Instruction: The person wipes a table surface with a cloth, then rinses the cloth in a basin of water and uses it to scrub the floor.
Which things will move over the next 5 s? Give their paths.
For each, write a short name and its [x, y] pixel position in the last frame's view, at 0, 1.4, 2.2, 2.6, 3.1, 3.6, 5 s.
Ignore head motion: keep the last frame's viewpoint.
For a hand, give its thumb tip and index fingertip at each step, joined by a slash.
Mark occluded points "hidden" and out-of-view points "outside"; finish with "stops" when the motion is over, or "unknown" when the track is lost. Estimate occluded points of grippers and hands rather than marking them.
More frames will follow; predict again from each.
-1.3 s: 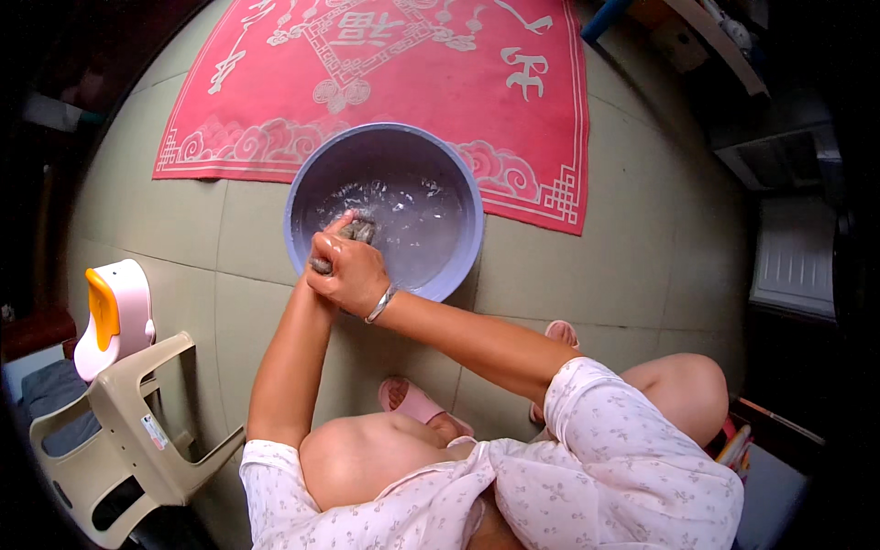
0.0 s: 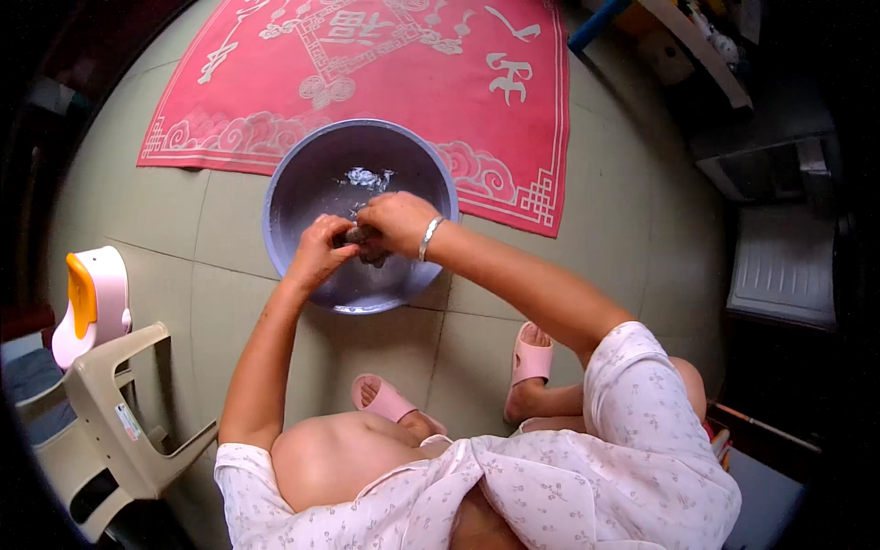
gray-brown cloth: [366, 242] [363, 204] [297, 182] [330, 184] [339, 221] [360, 237] [362, 234]
left hand: [359, 247]/[352, 225] [297, 215]/[277, 204] [353, 191]/[319, 134] [372, 220]/[367, 219] [319, 191]/[360, 200] [371, 215]/[376, 235] [388, 250]/[380, 225]
right hand: [370, 238]/[371, 225] [418, 157]/[408, 146] [289, 176]/[280, 156] [310, 138]/[304, 121] [365, 261]/[340, 257] [363, 211]/[353, 191] [368, 213]/[365, 200]

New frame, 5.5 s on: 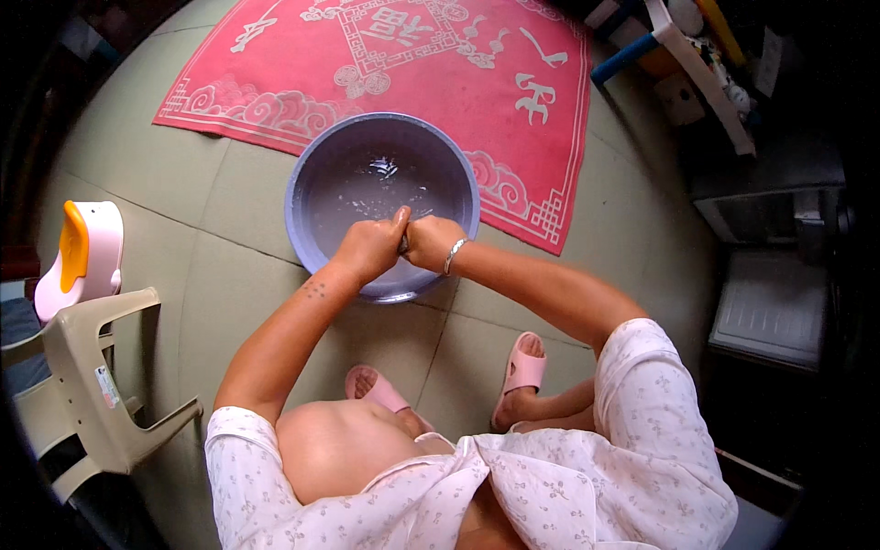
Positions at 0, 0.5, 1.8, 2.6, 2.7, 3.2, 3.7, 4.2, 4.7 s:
gray-brown cloth: [404, 241] [424, 210] [616, 209] [630, 262] [642, 257] [653, 182] [612, 182] [630, 197] [624, 206]
left hand: [396, 233]/[403, 209] [414, 218]/[412, 190] [643, 155]/[629, 155] [627, 242]/[611, 241] [621, 239]/[607, 239] [568, 245]/[562, 244] [572, 234]/[567, 233] [572, 246]/[569, 246] [568, 253]/[564, 254]
right hand: [409, 244]/[417, 243] [421, 227]/[433, 202] [636, 223]/[610, 202] [658, 254]/[655, 259] [669, 240]/[662, 243] [624, 163]/[625, 158] [606, 194]/[608, 182] [623, 216]/[629, 211] [607, 227]/[603, 208]

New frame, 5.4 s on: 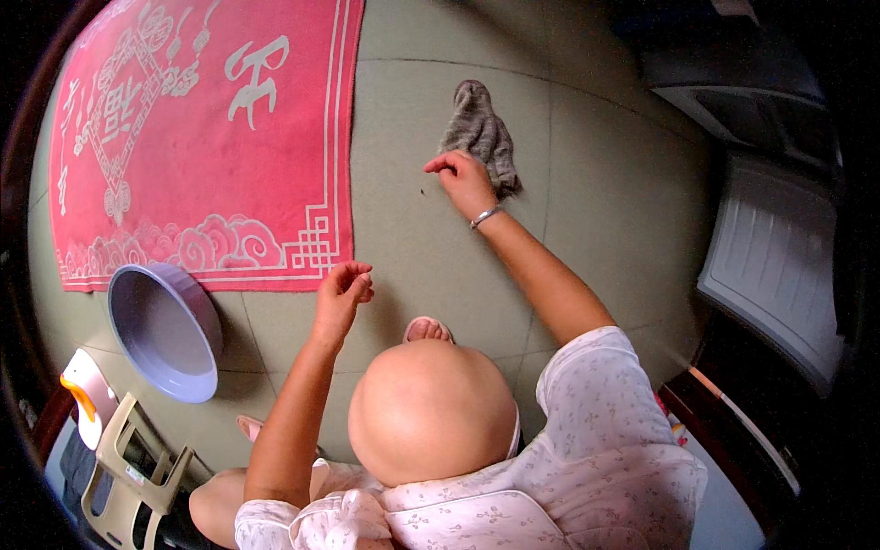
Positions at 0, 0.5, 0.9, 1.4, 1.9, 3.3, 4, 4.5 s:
left hand: [366, 272]/[368, 266] [363, 262]/[365, 255] [347, 278]/[345, 271] [308, 302]/[305, 293] [214, 314]/[219, 307] [233, 289]/[219, 276] unknown
right hand: [439, 172]/[427, 167] [423, 202]/[417, 188] [406, 227]/[383, 205] [371, 237]/[349, 208] [302, 142]/[287, 137] [135, 142]/[126, 106] [188, 63]/[183, 75] [181, 132]/[185, 125]

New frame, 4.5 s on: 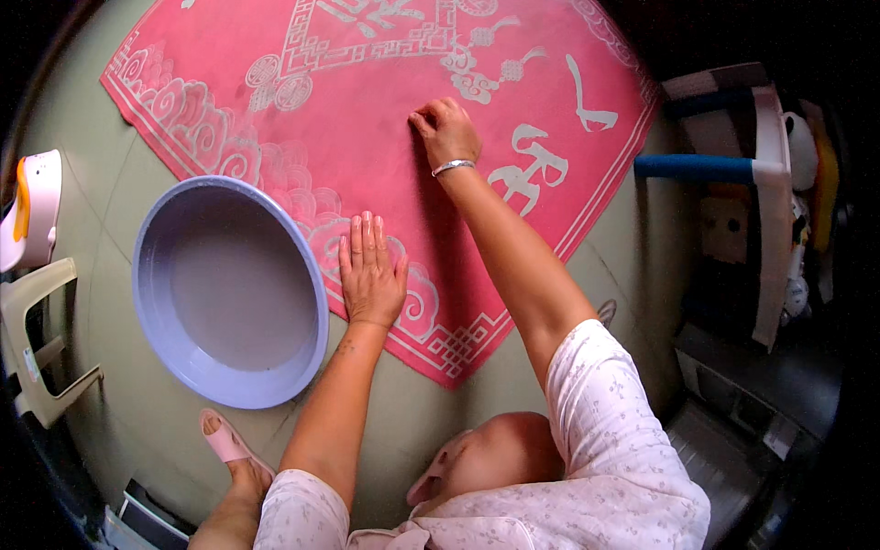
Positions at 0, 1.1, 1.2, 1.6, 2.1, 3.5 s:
gray-brown cloth: [606, 313] [606, 313] [606, 313] [606, 313] [539, 369] [501, 372]
right hand: [415, 116]/[422, 113] [499, 327]/[476, 333] [496, 332]/[473, 337] [566, 325]/[595, 312] [549, 359]/[545, 344] [523, 350]/[501, 337]

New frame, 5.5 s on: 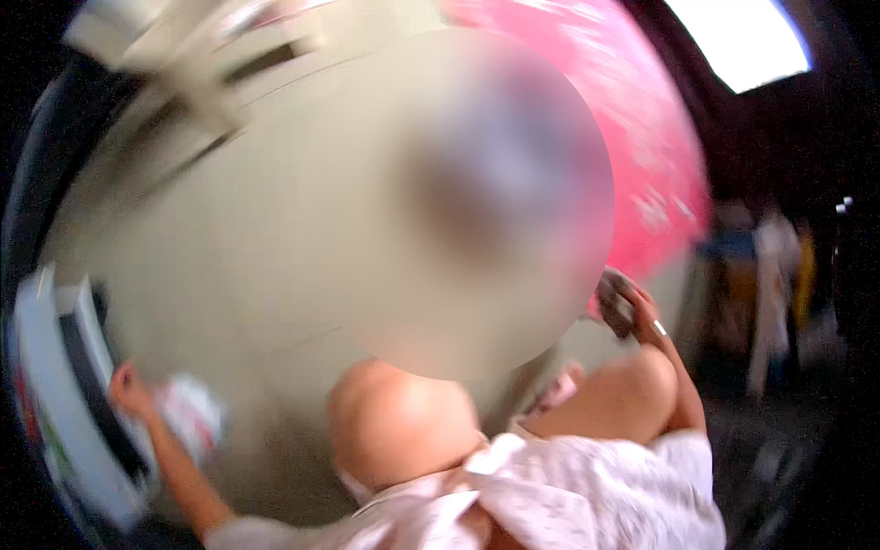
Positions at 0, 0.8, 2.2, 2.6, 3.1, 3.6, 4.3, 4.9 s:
gray-brown cloth: [615, 302] [630, 353] [625, 407] [660, 312] [671, 313] [652, 257] [612, 311] [619, 219]
left hand: [133, 351]/[127, 350] [554, 284]/[561, 272] [533, 280]/[535, 259] [529, 284]/[537, 265] [533, 291]/[542, 271] [536, 283]/[544, 273] [557, 293]/[561, 276] [552, 287]/[556, 278]
right hand: [632, 284]/[620, 274] [642, 343]/[645, 343] [631, 395]/[637, 402] [655, 300]/[659, 295] [665, 292]/[670, 289] [641, 244]/[647, 234] [612, 305]/[612, 294] [610, 227]/[609, 215]

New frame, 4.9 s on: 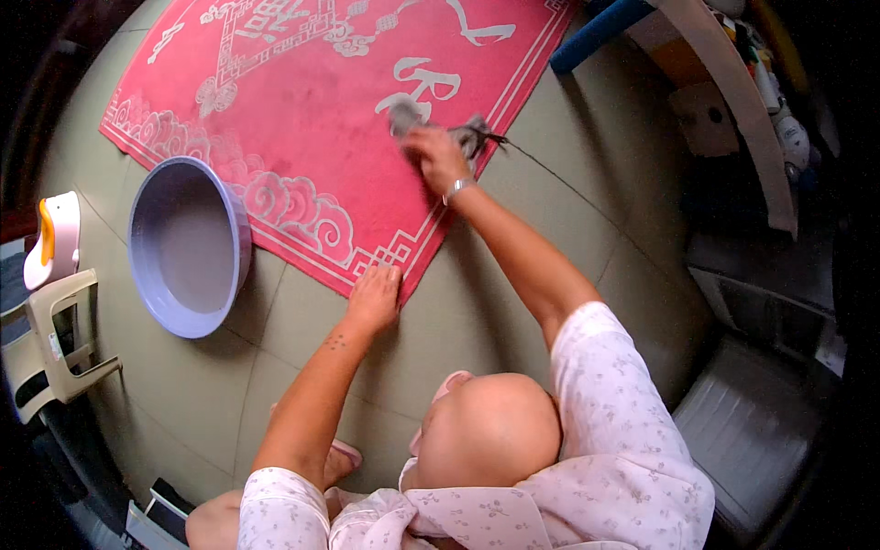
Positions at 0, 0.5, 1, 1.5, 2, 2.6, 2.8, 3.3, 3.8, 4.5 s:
gray-brown cloth: [437, 132] [506, 250] [392, 342] [338, 264] [319, 327] [234, 363] [229, 381] [229, 372] [260, 399] [195, 429]
left hand: [396, 288]/[396, 273] [382, 296]/[385, 282] [269, 402]/[270, 387] [300, 371]/[302, 359] [312, 382]/[312, 365] [246, 396]/[232, 381] [245, 421]/[233, 410] [261, 376]/[237, 360] [286, 420]/[269, 400] [191, 421]/[187, 429]
right hand: [433, 152]/[416, 141] [508, 260]/[501, 243] [420, 350]/[390, 348] [340, 306]/[312, 282] [345, 346]/[323, 336] [295, 356]/[271, 347] [305, 341]/[281, 335] [308, 346]/[284, 335] [309, 337]/[286, 330] [315, 339]/[298, 323]

